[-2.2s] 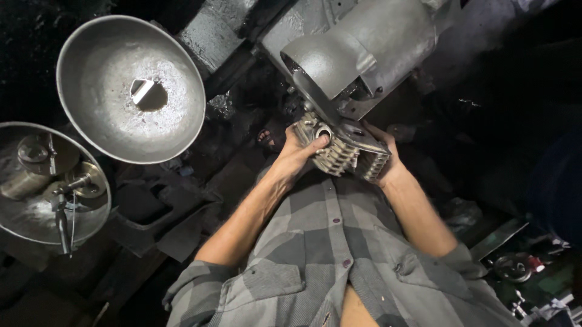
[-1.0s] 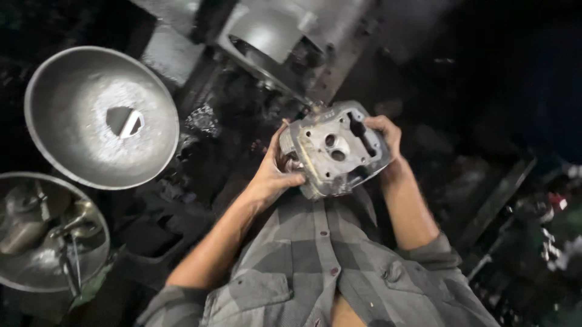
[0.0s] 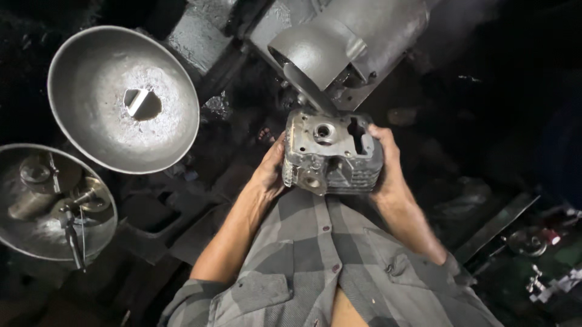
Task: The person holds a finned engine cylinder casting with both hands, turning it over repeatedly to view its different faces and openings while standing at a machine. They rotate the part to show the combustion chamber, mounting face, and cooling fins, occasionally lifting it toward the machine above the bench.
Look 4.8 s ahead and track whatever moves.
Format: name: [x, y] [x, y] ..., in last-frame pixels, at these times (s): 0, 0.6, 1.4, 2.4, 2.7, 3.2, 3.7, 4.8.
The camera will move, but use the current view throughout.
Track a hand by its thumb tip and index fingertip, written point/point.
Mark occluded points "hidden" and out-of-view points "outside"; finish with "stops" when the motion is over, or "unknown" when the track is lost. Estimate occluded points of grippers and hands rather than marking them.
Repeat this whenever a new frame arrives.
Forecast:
finned metal engine cylinder head: [332, 153] [404, 161] [328, 151] [356, 184] [332, 163] [335, 146] [330, 147] [382, 145]
left hand: [282, 143]/[302, 126] [352, 156]/[365, 127] [306, 117]/[335, 123] [323, 148]/[349, 138] [301, 177]/[302, 133] [310, 152]/[308, 122] [303, 155]/[300, 127] [355, 135]/[374, 115]
right hand: [377, 130]/[350, 129] [457, 166]/[433, 133] [336, 156]/[361, 128] [396, 146]/[376, 134] [367, 136]/[349, 131] [367, 123]/[349, 113] [362, 123]/[347, 114] [374, 163]/[431, 140]

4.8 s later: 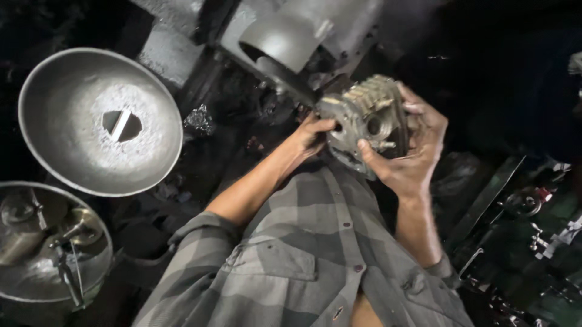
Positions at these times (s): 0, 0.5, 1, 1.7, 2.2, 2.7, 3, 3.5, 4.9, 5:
finned metal engine cylinder head: [366, 124] [348, 125] [300, 142] [302, 131] [322, 133] [304, 135] [312, 132] [404, 133] [313, 129] [309, 128]
left hand: [339, 120]/[353, 99] [328, 113]/[352, 101] [282, 150]/[280, 131] [281, 155]/[259, 112] [299, 153]/[278, 113] [284, 164]/[257, 118] [290, 155]/[269, 112] [354, 155]/[355, 113] [278, 121]/[278, 110] [273, 124]/[271, 112]
right hand: [361, 142]/[411, 108] [342, 130]/[366, 106] [325, 126]/[331, 109] [330, 100]/[308, 108] [347, 103]/[325, 106] [329, 100]/[310, 111] [340, 104]/[322, 111] [442, 164]/[452, 130] [346, 108]/[320, 112] [341, 108]/[316, 115]

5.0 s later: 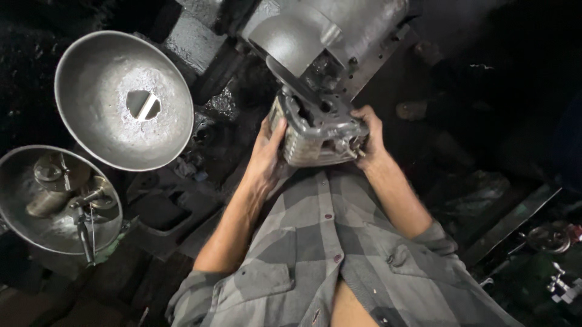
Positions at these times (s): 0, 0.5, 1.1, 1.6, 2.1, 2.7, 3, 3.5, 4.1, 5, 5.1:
finned metal engine cylinder head: [320, 129] [311, 134] [366, 170] [313, 142] [325, 126] [327, 127] [393, 153] [374, 181] [339, 141] [341, 134] [343, 133]
left hand: [283, 121]/[284, 108] [277, 128]/[275, 112] [319, 149]/[347, 146] [271, 160]/[275, 123] [295, 131]/[292, 113] [302, 125]/[299, 109] [352, 169]/[351, 117] [326, 219]/[345, 129] [326, 168]/[295, 108] [324, 143]/[296, 111] [327, 143]/[296, 110]
right hand: [356, 112]/[330, 116] [350, 114]/[324, 117] [440, 183]/[446, 146] [352, 117]/[328, 107] [361, 107]/[338, 96] [365, 112]/[340, 107] [448, 164]/[431, 142] [414, 190]/[402, 172] [377, 132]/[356, 131] [381, 111]/[348, 116] [385, 111]/[353, 116]

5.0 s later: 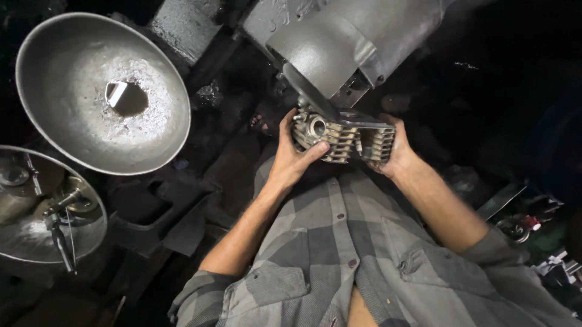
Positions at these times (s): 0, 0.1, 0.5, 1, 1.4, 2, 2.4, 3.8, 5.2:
finned metal engine cylinder head: [342, 135] [344, 135] [353, 183] [295, 172] [309, 158] [326, 144] [346, 142] [378, 140] [342, 169]
left hand: [327, 147]/[296, 110] [331, 148]/[297, 109] [319, 226]/[322, 162] [255, 167]/[258, 146] [285, 187]/[261, 125] [308, 166]/[280, 117] [321, 152]/[303, 113] [368, 118]/[386, 117] [313, 146]/[324, 144]
right hand: [382, 113]/[348, 116] [385, 114]/[353, 116] [385, 152]/[370, 156] [332, 173]/[324, 133] [343, 137]/[314, 126] [356, 115]/[329, 117] [380, 125]/[349, 124] [378, 162]/[411, 102] [364, 148]/[339, 123]

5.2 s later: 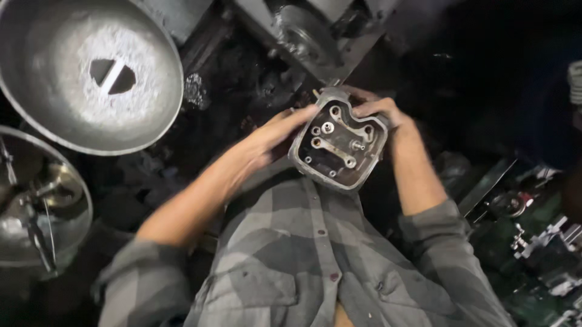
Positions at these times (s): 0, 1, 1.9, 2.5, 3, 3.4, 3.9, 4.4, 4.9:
finned metal engine cylinder head: [340, 139] [336, 112] [336, 102] [390, 135] [311, 123] [337, 111] [379, 104] [349, 109] [317, 131]
left hand: [310, 113]/[320, 117] [309, 113]/[297, 89] [298, 91]/[295, 80] [345, 120]/[362, 112] [288, 139]/[277, 113] [308, 104]/[303, 96] [363, 99]/[377, 92] [340, 93]/[367, 94] [315, 112]/[321, 121]
right hand: [360, 113]/[333, 95] [366, 93]/[342, 89] [369, 88]/[352, 88] [465, 144]/[490, 121] [345, 99]/[325, 87] [373, 97]/[350, 85] [391, 128]/[424, 88] [357, 117]/[375, 74] [355, 105]/[344, 87]

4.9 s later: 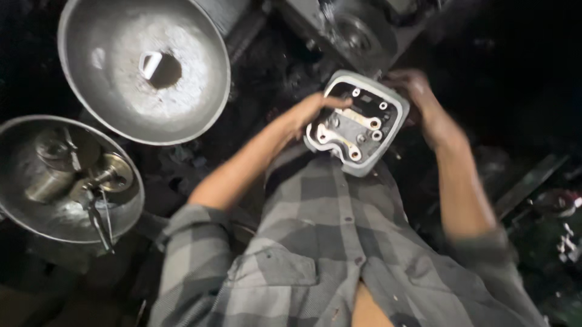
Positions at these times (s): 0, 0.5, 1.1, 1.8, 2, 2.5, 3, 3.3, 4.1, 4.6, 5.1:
finned metal engine cylinder head: [356, 123] [337, 113] [363, 104] [412, 106] [378, 104] [358, 102] [363, 100] [352, 100] [354, 96] [348, 97] [357, 100]
left hand: [357, 102]/[360, 112] [321, 134]/[306, 106] [346, 113]/[334, 91] [380, 94]/[382, 84] [349, 98]/[356, 91] [348, 109]/[323, 90] [363, 103]/[333, 87] [356, 105]/[324, 90] [355, 103]/[324, 87] [350, 95]/[319, 84] [363, 101]/[329, 87]
right hand: [398, 95]/[385, 76] [377, 83]/[352, 85] [406, 92]/[381, 88] [436, 118]/[474, 64] [399, 114]/[427, 66] [398, 92]/[377, 81] [409, 87]/[383, 77] [401, 85]/[368, 74] [400, 83]/[372, 74] [391, 79]/[367, 78] [403, 84]/[371, 82]

